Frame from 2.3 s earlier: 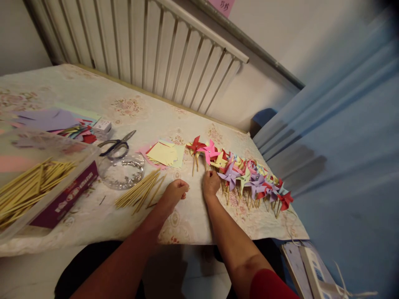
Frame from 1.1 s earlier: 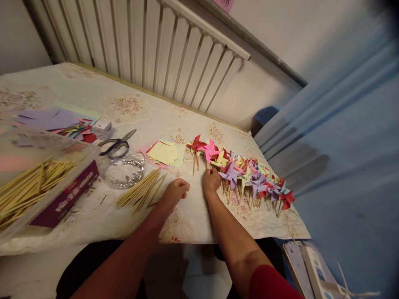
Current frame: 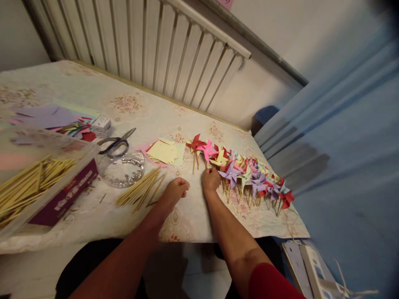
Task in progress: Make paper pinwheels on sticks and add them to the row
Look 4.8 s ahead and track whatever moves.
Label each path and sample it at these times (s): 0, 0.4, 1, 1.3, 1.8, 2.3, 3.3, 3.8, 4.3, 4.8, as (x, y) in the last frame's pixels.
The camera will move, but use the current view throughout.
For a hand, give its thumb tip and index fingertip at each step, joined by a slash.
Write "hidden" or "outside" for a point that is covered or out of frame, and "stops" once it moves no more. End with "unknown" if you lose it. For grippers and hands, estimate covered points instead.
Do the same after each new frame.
bunch of wooden sticks: (140, 189) (140, 189) (140, 189) (140, 189) (140, 189) (140, 189) (144, 188) (142, 188) (147, 185) (153, 175)
left hand: (190, 185)/(188, 186) (190, 185)/(187, 186) (191, 186)/(188, 187) (195, 195)/(194, 197) (182, 210)/(185, 213) (173, 202)/(173, 198) (148, 200)/(142, 197) (147, 197)/(136, 194) (152, 191)/(150, 185) (158, 180)/(155, 176)
right hand: (210, 170)/(208, 171) (210, 171)/(208, 171) (210, 171)/(208, 171) (211, 178)/(208, 178) (208, 196)/(204, 199) (206, 210)/(202, 213) (205, 211)/(202, 214) (204, 211)/(202, 214) (204, 211)/(202, 214) (204, 209)/(201, 210)

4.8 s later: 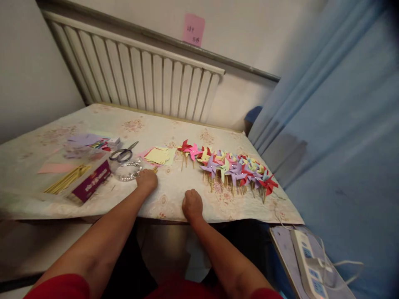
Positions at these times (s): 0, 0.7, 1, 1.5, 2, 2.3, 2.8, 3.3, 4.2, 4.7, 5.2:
bunch of wooden sticks: (150, 174) (156, 182) (159, 166) (156, 172) (155, 172) (155, 175) (156, 175) (149, 176) (143, 177) (144, 179) (144, 180)
left hand: (152, 176)/(151, 174) (156, 184)/(155, 184) (166, 170)/(162, 169) (167, 171)/(161, 173) (164, 168)/(159, 172) (165, 173)/(161, 177) (166, 175)/(161, 179) (154, 180)/(149, 180) (145, 180)/(141, 179) (149, 185)/(142, 182) (149, 186)/(141, 184)

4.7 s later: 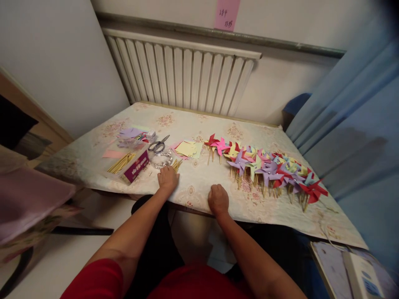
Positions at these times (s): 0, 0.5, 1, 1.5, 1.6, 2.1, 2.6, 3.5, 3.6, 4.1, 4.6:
bunch of wooden sticks: (174, 168) (174, 169) (173, 168) (173, 167) (173, 167) (172, 166) (172, 166) (170, 174) stops
left hand: (178, 174)/(173, 171) (178, 175)/(172, 172) (177, 173)/(171, 170) (175, 171)/(171, 170) (174, 171)/(170, 170) (174, 172)/(170, 169) (175, 172)/(172, 168) (166, 184)/(159, 175) (164, 186)/(158, 177) (163, 194)/(159, 186) (163, 191)/(160, 184)

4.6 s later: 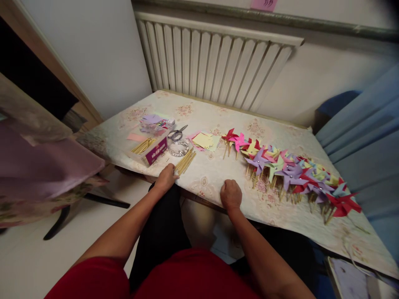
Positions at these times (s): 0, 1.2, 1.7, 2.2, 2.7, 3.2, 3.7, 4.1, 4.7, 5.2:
left hand: (177, 176)/(175, 170) (178, 172)/(177, 167) (178, 171)/(177, 167) (177, 171)/(176, 166) (176, 170)/(176, 166) (176, 170)/(175, 166) (173, 169)/(174, 165) stops

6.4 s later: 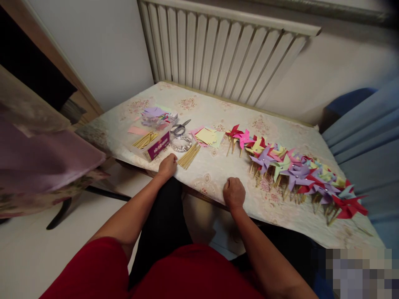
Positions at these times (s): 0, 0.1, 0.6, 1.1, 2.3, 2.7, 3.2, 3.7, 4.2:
left hand: (174, 162)/(176, 160) (174, 163)/(176, 160) (179, 166)/(178, 160) (179, 165)/(178, 160) (185, 170)/(179, 159) (186, 168)/(180, 159) (185, 167)/(179, 159) (184, 165)/(178, 159) (195, 164)/(192, 166)

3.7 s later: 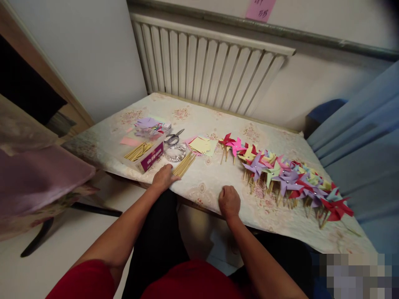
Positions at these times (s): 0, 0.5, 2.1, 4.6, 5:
pale yellow paper square: (200, 145) (200, 145) (200, 145) (212, 136) (221, 150)
left hand: (179, 175)/(173, 169) (190, 174)/(187, 176) (215, 169)/(214, 170) (208, 157)/(209, 158) (203, 152)/(214, 158)
right hand: (225, 191)/(223, 192) (225, 190)/(223, 192) (221, 190)/(221, 190) (218, 136)/(216, 138) (227, 154)/(225, 154)

